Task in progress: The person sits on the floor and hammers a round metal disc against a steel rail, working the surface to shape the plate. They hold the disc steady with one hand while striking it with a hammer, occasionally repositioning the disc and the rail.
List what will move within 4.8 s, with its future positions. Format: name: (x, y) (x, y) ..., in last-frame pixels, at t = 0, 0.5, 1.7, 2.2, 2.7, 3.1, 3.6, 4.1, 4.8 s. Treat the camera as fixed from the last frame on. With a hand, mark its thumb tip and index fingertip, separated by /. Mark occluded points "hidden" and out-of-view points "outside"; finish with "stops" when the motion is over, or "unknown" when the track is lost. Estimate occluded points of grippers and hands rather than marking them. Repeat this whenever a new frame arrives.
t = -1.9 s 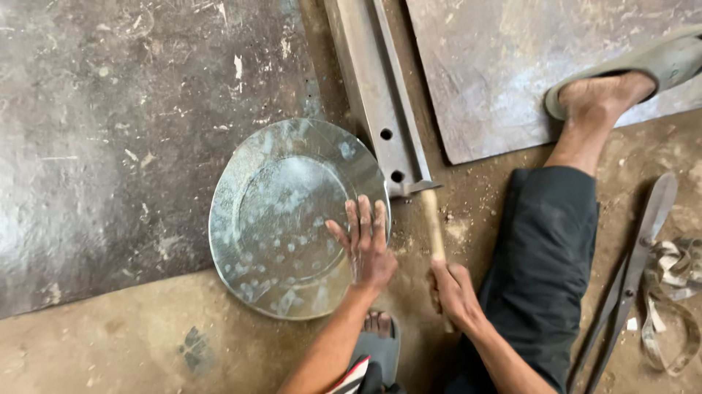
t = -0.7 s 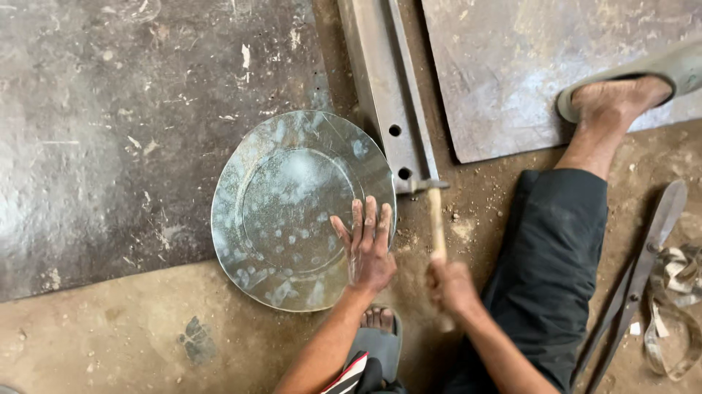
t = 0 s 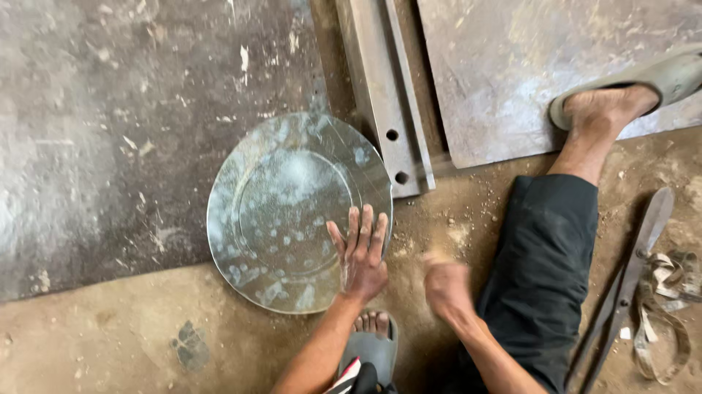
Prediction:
round metal disc: (299, 212) (302, 215) (306, 216) (309, 218) (309, 220) (311, 219) (313, 220) (316, 222) (317, 225)
wooden-handled metal hammer: (442, 246) (443, 248) (495, 231) (546, 237) (434, 260) (498, 241) (442, 258) (505, 246) (471, 247)
left hand: (369, 253)/(380, 215) (373, 256)/(382, 218) (375, 266)/(390, 229) (374, 270)/(388, 234) (374, 271)/(389, 235) (374, 268)/(390, 237) (376, 274)/(392, 241) (376, 284)/(394, 249) (377, 277)/(393, 249)
right hand: (448, 250)/(442, 279) (447, 260)/(443, 281) (487, 247)/(475, 262) (508, 261)/(493, 274) (449, 266)/(445, 289) (472, 258)/(461, 275) (448, 271)/(448, 295) (487, 263)/(471, 288) (471, 265)/(469, 286)

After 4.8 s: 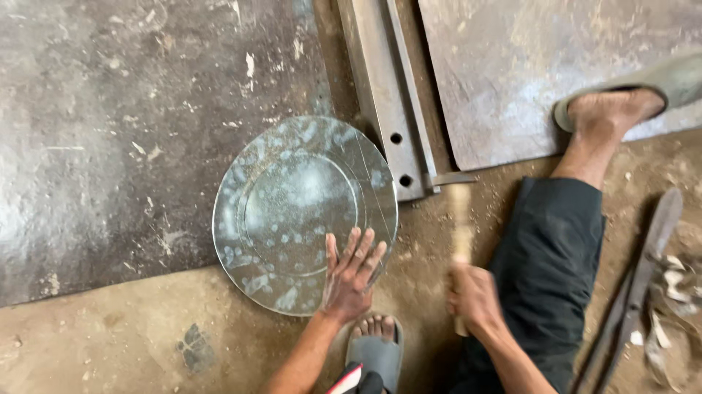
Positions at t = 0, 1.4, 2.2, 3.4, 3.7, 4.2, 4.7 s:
wooden-handled metal hammer: (462, 241) (624, 269) (565, 238) (624, 240) (478, 244) (495, 237) (447, 265)
left hand: (365, 270)/(381, 241) (364, 283)/(383, 250) (358, 280)/(381, 251) (353, 286)/(379, 259) (355, 285)/(379, 260) (352, 291)/(377, 260) (383, 246)/(389, 200)
right hand: (461, 258)/(459, 280) (575, 271)/(546, 280) (539, 255)/(508, 269) (577, 257)/(543, 268) (468, 265)/(459, 280) (456, 262)/(451, 280) (437, 281)/(442, 311)

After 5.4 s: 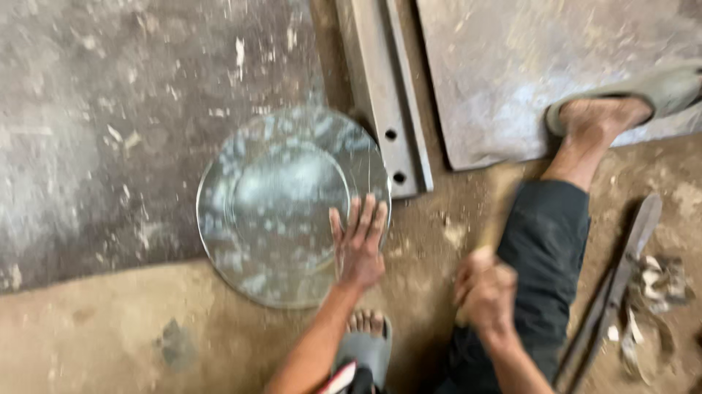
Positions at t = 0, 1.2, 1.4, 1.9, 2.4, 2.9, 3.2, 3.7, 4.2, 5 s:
wooden-handled metal hammer: (490, 232) (546, 228) (510, 239) (428, 247) (491, 235) (609, 262) (503, 238) (555, 233) (445, 245) (585, 266)
left hand: (374, 243)/(383, 206) (367, 251)/(381, 213) (367, 250)/(380, 215) (366, 252)/(377, 216) (364, 258)/(379, 220) (361, 265)/(378, 230) (361, 267)/(378, 231) (362, 258)/(378, 223) (361, 260)/(378, 224) (359, 272)/(377, 235)
right hand: (472, 258)/(469, 268) (513, 263)/(495, 267) (482, 257)/(467, 272) (431, 266)/(431, 286) (469, 255)/(455, 276) (534, 273)/(503, 280) (491, 260)/(475, 275) (510, 256)/(491, 263) (446, 262)/(437, 277) (525, 264)/(499, 277)

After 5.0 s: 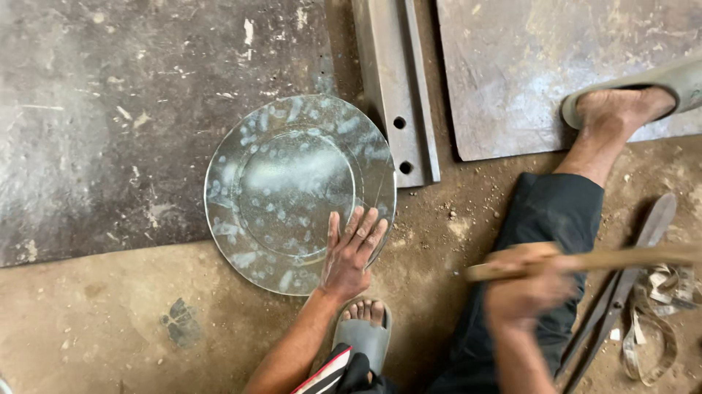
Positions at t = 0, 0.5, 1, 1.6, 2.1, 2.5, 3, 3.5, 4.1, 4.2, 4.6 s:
wooden-handled metal hammer: (598, 260) (429, 248) (501, 231) (615, 258) (442, 240) (438, 247) (471, 226) (505, 230) (429, 249) (508, 225) (450, 230)
left hand: (362, 259)/(383, 222) (363, 254)/(383, 219) (357, 261)/(380, 227) (358, 262)/(380, 228) (356, 264)/(379, 230) (355, 268)/(379, 236) (355, 268)/(378, 234) (350, 270)/(377, 240) stops
right hand: (535, 257)/(507, 269) (467, 251)/(454, 266) (481, 262)/(469, 264) (539, 253)/(513, 263) (465, 253)/(454, 272) (445, 262)/(437, 279) (465, 252)/(458, 267) (480, 251)/(462, 269) (434, 263)/(431, 278) (489, 262)/(479, 271) (453, 250)/(450, 267)

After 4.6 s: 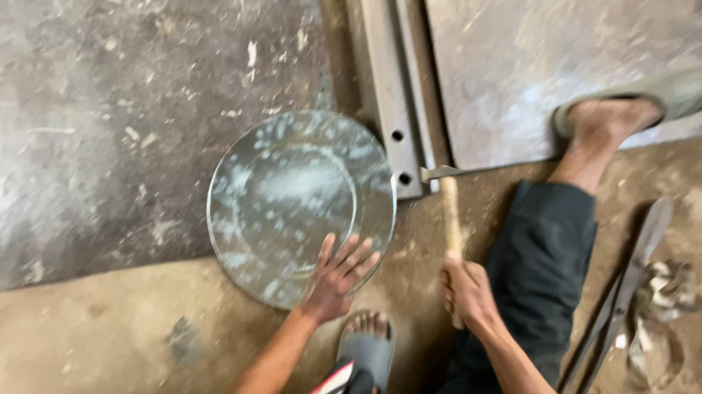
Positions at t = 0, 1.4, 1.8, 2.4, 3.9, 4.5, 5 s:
round metal disc: (302, 210) (301, 207) (271, 204) (299, 174) (283, 177) stops
wooden-handled metal hammer: (453, 236) (434, 247) (411, 242) (383, 241) stops
left hand: (354, 281)/(379, 252) (342, 282)/(373, 255) (382, 254)/(367, 202) (358, 236)/(342, 187) (350, 242)/(335, 193) stops
right hand: (457, 257)/(454, 274) (432, 258)/(432, 283) (405, 255)/(406, 285) (376, 262)/(382, 289) (376, 263)/(382, 295) stops

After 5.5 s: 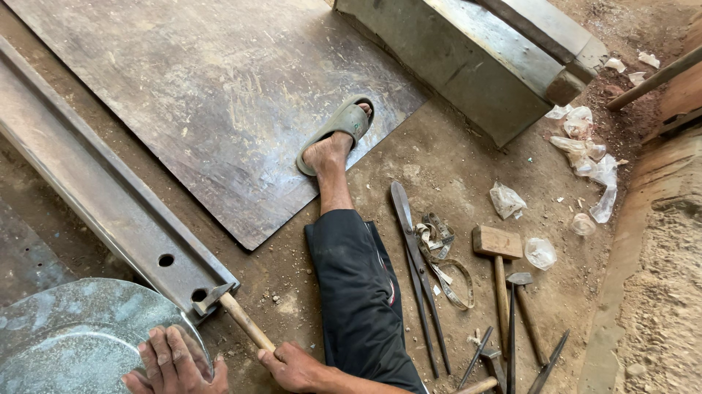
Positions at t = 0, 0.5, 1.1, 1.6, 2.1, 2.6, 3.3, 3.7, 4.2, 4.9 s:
round metal disc: (86, 353) (86, 354) outside outside stops
wooden-handled metal hammer: (251, 329) (251, 330) (258, 327) (289, 303) (352, 249) (356, 255) (324, 280) (364, 248) (359, 261) (329, 274)
left hand: (219, 359)/(168, 325) (220, 358)/(168, 325) (226, 362)/(176, 332) (219, 375)/(186, 335) (219, 375)/(186, 337) (229, 372)/(192, 335) (224, 373)/(191, 335) stops
right hand: (258, 352)/(285, 375) (257, 353)/(283, 376) (266, 343)/(266, 364) (299, 338)/(302, 348) (334, 301)/(329, 317) (336, 291)/(325, 313) (307, 319)/(304, 346) (342, 306)/(330, 325) (353, 282)/(336, 305) (306, 316)/(302, 338)

